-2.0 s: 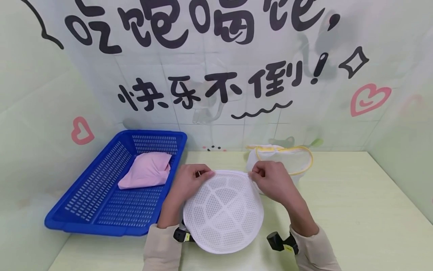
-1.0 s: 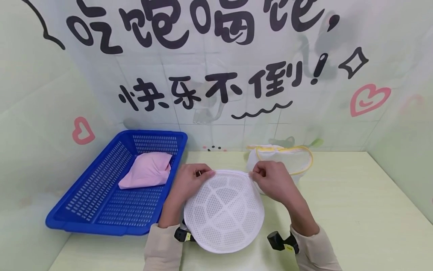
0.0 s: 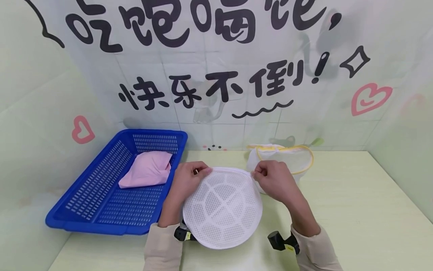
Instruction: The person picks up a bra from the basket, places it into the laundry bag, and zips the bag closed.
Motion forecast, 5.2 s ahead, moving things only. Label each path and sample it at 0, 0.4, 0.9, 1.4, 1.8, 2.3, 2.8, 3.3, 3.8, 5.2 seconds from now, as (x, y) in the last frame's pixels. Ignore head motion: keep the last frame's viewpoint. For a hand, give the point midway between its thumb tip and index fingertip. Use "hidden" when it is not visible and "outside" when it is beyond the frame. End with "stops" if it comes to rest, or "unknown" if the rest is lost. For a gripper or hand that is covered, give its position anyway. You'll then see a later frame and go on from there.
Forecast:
round white mesh laundry bag: (223, 207) (221, 204) (221, 202) (232, 206) (235, 208) (235, 208) (231, 208) (230, 208) (228, 207) (226, 205)
left hand: (205, 170) (202, 168) (200, 166) (207, 172) (214, 174) (218, 171) (213, 170) (213, 169) (211, 168) (207, 165)

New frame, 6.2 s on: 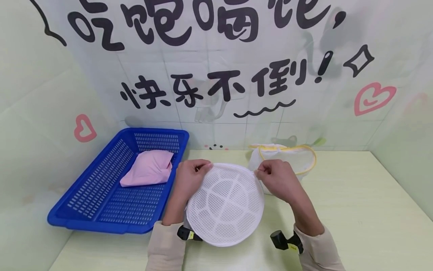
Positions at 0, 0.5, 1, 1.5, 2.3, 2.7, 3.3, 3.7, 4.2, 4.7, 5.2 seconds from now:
round white mesh laundry bag: (225, 203) (224, 203) (223, 202) (223, 201) (229, 200) (234, 203) (236, 200) (234, 201) (235, 202) (236, 209) (236, 213)
left hand: (206, 164) (204, 164) (203, 163) (202, 163) (204, 166) (212, 173) (209, 170) (210, 171) (212, 170) (218, 175) (219, 178)
right hand: (254, 175) (254, 176) (256, 176) (258, 176) (259, 174) (259, 171) (259, 167) (258, 172) (258, 171) (255, 171) (252, 172)

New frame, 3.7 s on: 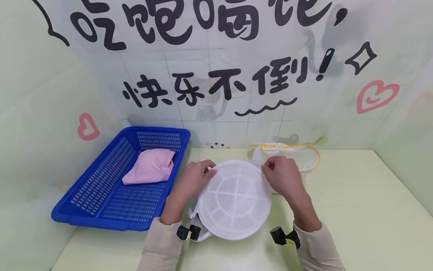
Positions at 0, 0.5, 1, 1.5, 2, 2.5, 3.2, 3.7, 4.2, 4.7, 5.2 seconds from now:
round white mesh laundry bag: (234, 199) (235, 200) (236, 207) (236, 211) (234, 212) (232, 212) (230, 210) (229, 208) stops
left hand: (210, 169) (212, 168) (218, 173) (220, 177) (220, 174) (216, 172) (213, 170) (211, 169) (210, 169) stops
right hand: (259, 170) (258, 170) (255, 169) (252, 170) (250, 171) (250, 171) (252, 173) (253, 173) (253, 173) (255, 173) (258, 173)

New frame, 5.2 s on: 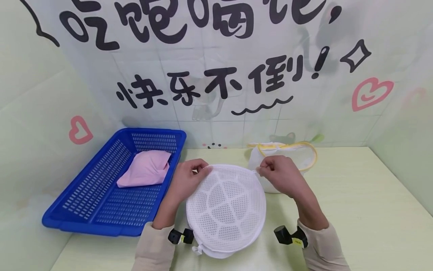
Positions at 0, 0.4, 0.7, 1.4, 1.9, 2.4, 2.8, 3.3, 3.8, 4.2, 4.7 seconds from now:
round white mesh laundry bag: (226, 208) (226, 206) (225, 205) (225, 203) (225, 202) (225, 200) (225, 198) (227, 197) (230, 199) (230, 204) (229, 209)

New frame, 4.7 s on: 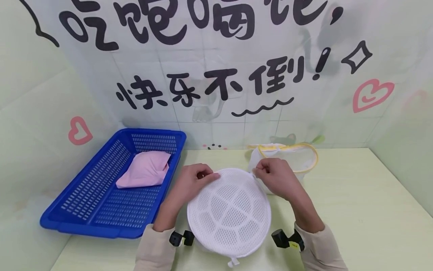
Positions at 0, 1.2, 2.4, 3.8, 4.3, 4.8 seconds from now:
round white mesh laundry bag: (229, 211) (226, 210) (227, 207) (227, 205) (227, 202) (226, 200)
left hand: (211, 176) (207, 172) (205, 171) (204, 170) (201, 168) (200, 167)
right hand: (252, 173) (253, 173) (257, 173) (259, 173) stops

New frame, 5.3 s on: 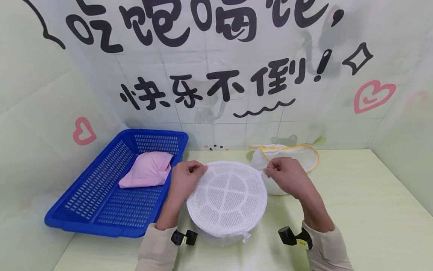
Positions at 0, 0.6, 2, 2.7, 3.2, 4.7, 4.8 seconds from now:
round white mesh laundry bag: (227, 200) (227, 201) (227, 199) (227, 199) (226, 194) (237, 207) (238, 207)
left hand: (201, 167) (199, 169) (198, 167) (198, 167) (194, 165) (207, 180) (209, 180)

